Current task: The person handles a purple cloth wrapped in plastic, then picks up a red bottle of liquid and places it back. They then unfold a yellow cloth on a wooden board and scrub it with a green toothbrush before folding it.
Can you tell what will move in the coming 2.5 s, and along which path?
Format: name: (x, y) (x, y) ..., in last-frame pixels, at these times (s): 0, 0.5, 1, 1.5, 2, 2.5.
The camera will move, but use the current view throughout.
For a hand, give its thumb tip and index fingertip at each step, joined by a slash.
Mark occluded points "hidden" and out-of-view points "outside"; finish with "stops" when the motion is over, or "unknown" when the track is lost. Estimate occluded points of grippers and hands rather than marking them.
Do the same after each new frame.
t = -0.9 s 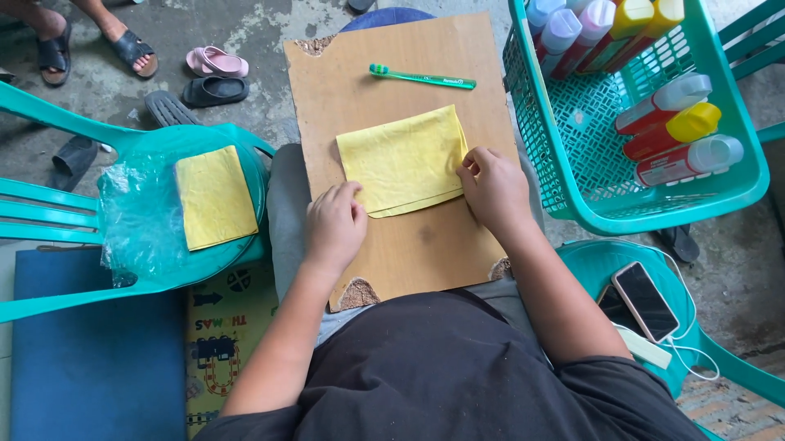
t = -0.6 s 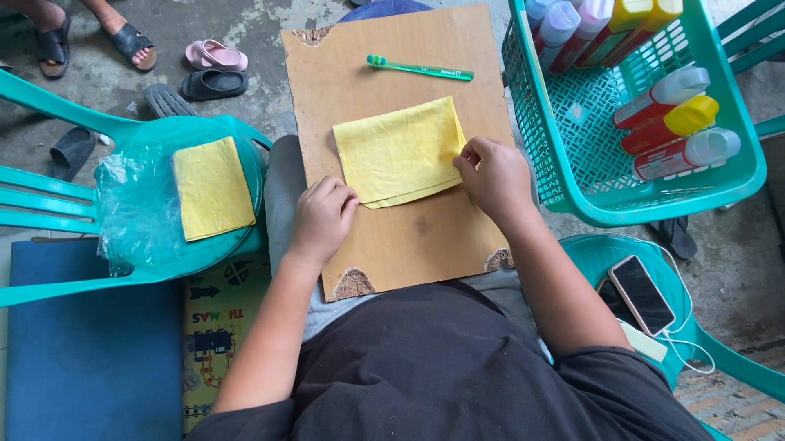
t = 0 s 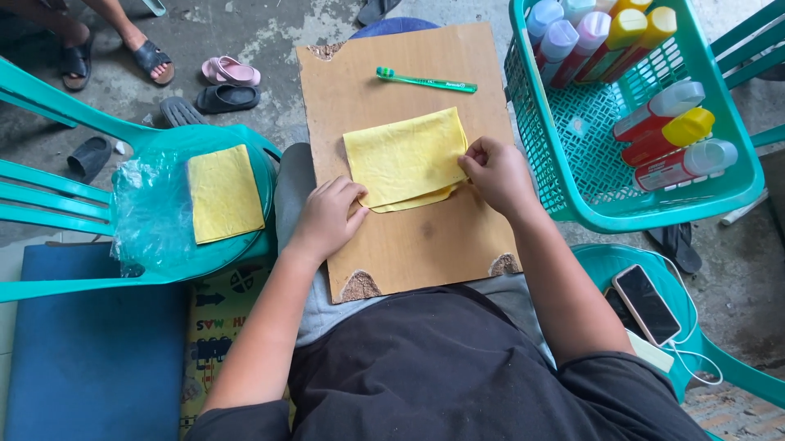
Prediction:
left hand: (366, 208)/(363, 198) (365, 195)/(357, 199) (387, 206)/(378, 197) (386, 205)/(379, 198) (382, 201)/(377, 201) (384, 213)/(374, 213)
right hand: (466, 162)/(468, 163) (465, 148)/(462, 143) (468, 138)/(460, 131) (470, 161)/(463, 152) (474, 176)/(467, 163) (478, 186)/(467, 173)

